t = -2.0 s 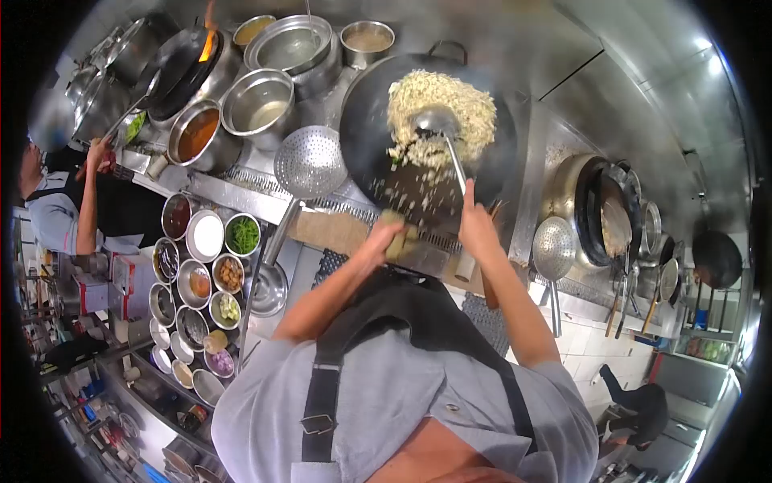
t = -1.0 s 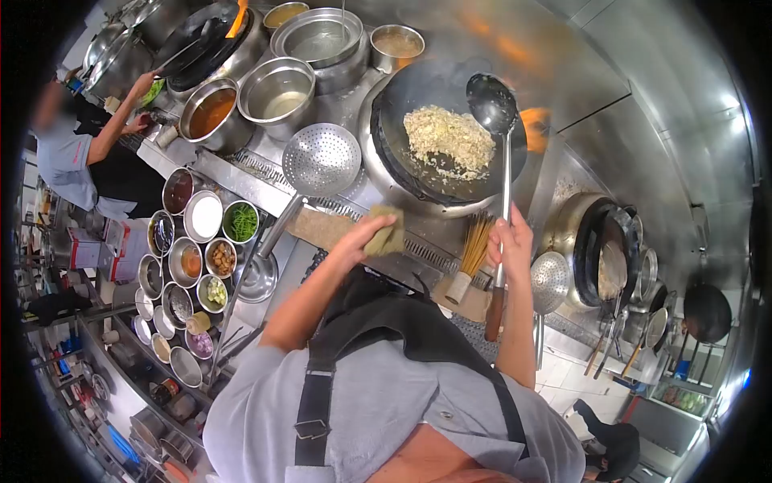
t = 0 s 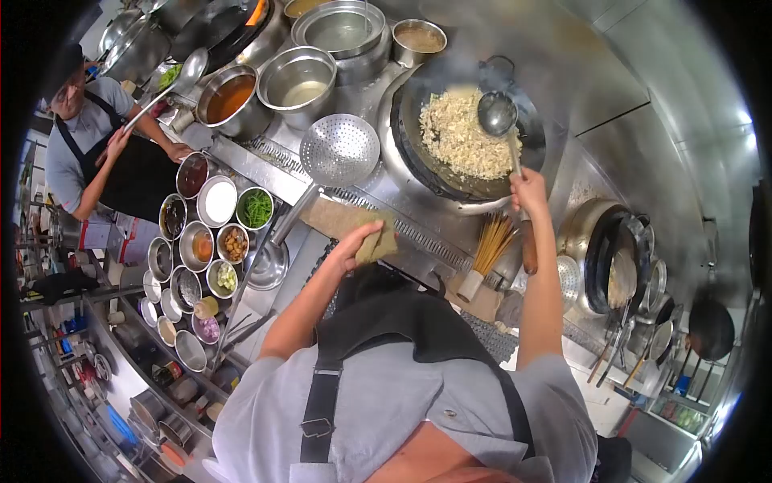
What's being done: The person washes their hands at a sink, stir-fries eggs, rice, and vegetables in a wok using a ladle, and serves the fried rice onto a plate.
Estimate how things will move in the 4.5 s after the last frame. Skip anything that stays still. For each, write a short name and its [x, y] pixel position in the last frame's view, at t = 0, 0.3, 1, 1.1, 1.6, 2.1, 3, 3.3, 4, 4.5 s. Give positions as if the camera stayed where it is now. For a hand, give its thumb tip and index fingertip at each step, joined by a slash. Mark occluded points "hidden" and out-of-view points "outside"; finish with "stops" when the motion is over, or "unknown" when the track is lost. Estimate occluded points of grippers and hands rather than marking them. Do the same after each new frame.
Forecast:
black wok: [470, 130] [470, 130] [462, 156] [467, 156] [467, 152] [478, 130] [478, 130] [478, 130] [478, 130] [467, 143]
steel ladle with wooden grip: [514, 157] [499, 169] [494, 180] [488, 193] [488, 192] [539, 192] [501, 168] [502, 191] [507, 175] [485, 214]
olive green cloth: [376, 239] [434, 195] [404, 249] [416, 241] [418, 238] [417, 209] [358, 246] [353, 250] [416, 217] [435, 212]
egg fried rice: [466, 133] [469, 133] [490, 117] [486, 127] [484, 127] [475, 135] [467, 135] [467, 133] [472, 135] [463, 148]
left hand: [377, 219]/[389, 222] [440, 174]/[449, 181] [421, 235]/[427, 225] [426, 226]/[432, 217] [433, 223]/[437, 214] [429, 195]/[431, 197] [368, 240]/[372, 230] [363, 243]/[367, 233] [415, 196]/[426, 204] [446, 198]/[451, 197]
right hand: [517, 176]/[517, 168] [500, 204]/[508, 186] [490, 236]/[504, 210] [488, 247]/[502, 221] [482, 244]/[498, 216] [521, 222]/[539, 207] [497, 190]/[494, 190] [510, 207]/[504, 203] [502, 192]/[516, 177] [489, 269]/[501, 239]

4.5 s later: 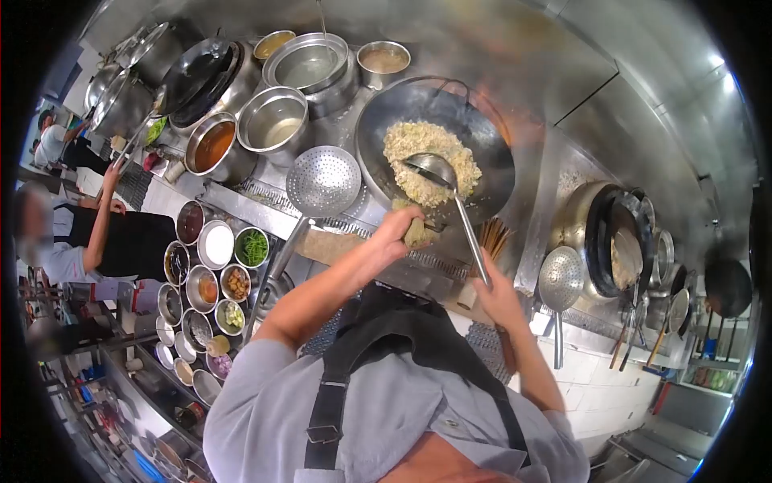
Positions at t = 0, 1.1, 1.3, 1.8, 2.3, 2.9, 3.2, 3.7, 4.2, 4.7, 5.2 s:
black wok: [435, 155] [436, 157] [436, 168] [436, 162] [445, 139] [445, 139] [445, 139] [445, 139] [445, 139] [444, 145] [434, 165]
steel ladle with wooden grip: [464, 220] [454, 215] [462, 191] [469, 202] [495, 173] [482, 165] [489, 180] [515, 164] [500, 151] [464, 205] [469, 190]
olive green cloth: [416, 227] [419, 230] [401, 263] [406, 251] [369, 262] [337, 279] [342, 277] [341, 278] [366, 256] [424, 209] [397, 266]
egg fried rice: [431, 161] [431, 161] [446, 142] [444, 138] [436, 144] [433, 140] [440, 141] [444, 140] [442, 140] [445, 150] [455, 133]
left hand: [425, 211]/[430, 209] [421, 224]/[426, 221] [412, 243]/[418, 235] [416, 230]/[422, 224] [381, 247]/[384, 244] [342, 267]/[343, 257] [347, 268]/[347, 260] [345, 266]/[350, 258] [365, 239]/[379, 241] [429, 196]/[433, 197] [413, 247]/[418, 235]
right hand: [477, 274]/[484, 242] [469, 262]/[476, 231] [469, 245]/[480, 214] [478, 259]/[488, 228] [491, 212]/[493, 196] [479, 187]/[478, 187] [493, 198]/[489, 194] [505, 189]/[513, 176] [487, 172]/[495, 157] [466, 254]/[480, 227] [470, 245]/[482, 216]

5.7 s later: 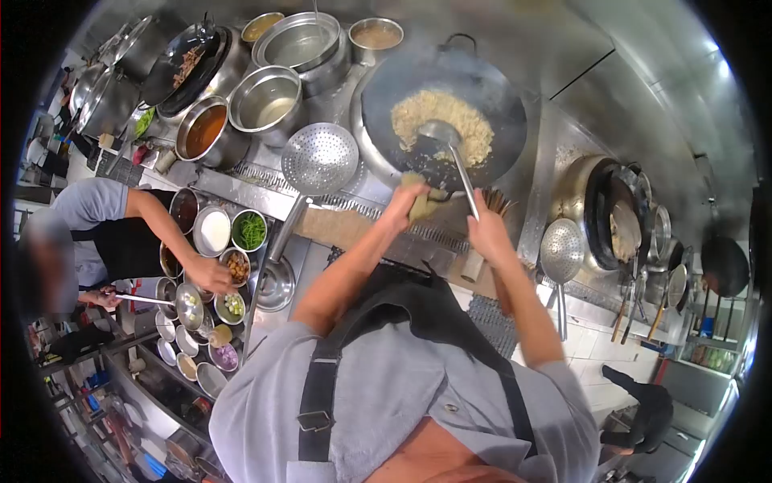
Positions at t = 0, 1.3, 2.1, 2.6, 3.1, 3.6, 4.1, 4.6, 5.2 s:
black wok: [444, 121] [445, 110] [445, 110] [445, 110] [440, 117] [436, 139] [447, 137] [438, 156] [398, 277]
steel ladle with wooden grip: [463, 174] [481, 135] [513, 130] [492, 107] [466, 174] [466, 166] [483, 196] [466, 237] [483, 316]
olive green cloth: [421, 199] [334, 256] [341, 253] [404, 207] [426, 185] [403, 222] [387, 231] [395, 250] [408, 380]
egg fried rice: [443, 124] [436, 114] [447, 114] [447, 115] [447, 126] [448, 105] [456, 116] [430, 192] [422, 328]
left hand: [424, 195]/[429, 187] [338, 245]/[341, 238] [340, 242]/[345, 233] [395, 182]/[412, 189] [430, 175]/[433, 176] [411, 207]/[415, 198] [400, 219]/[399, 200] [403, 237]/[412, 237] [413, 376]/[411, 360]
right hand: [474, 225]/[480, 197] [482, 154]/[479, 154] [502, 155]/[509, 145] [491, 142]/[494, 126] [477, 228]/[484, 199] [468, 223]/[481, 197] [466, 213]/[468, 211] [484, 267]/[469, 259] [508, 333]/[493, 327]

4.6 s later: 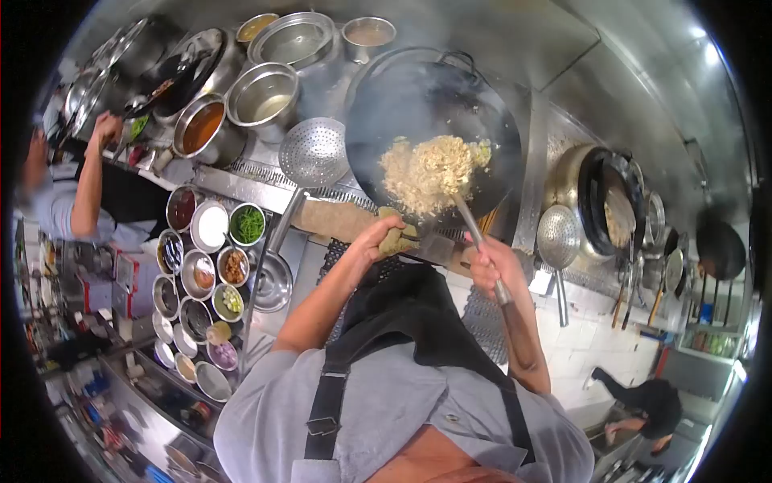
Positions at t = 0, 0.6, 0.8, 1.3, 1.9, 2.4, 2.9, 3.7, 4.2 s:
black wok: [433, 145] [399, 263] [356, 326] [311, 461] outside outside [420, 482] [442, 453] [457, 480]
steel ladle with wooden grip: [466, 215] [486, 297] [445, 348] [327, 478] outside outside outside outside outside
olive green cloth: [394, 235] [413, 367] [409, 418] outside outside outside outside [453, 446] [477, 464]
egg fried rice: [428, 174] [426, 310] [387, 383] outside outside outside outside outside outside
left hand: [403, 222]/[411, 222] [418, 362]/[416, 346] [410, 416]/[402, 402] outside outside outside outside [451, 454]/[448, 450] [475, 476]/[470, 475]
right hand: [485, 244]/[470, 237] [512, 314]/[497, 308] [492, 353]/[470, 351] [354, 476]/[345, 475] outside outside outside outside outside

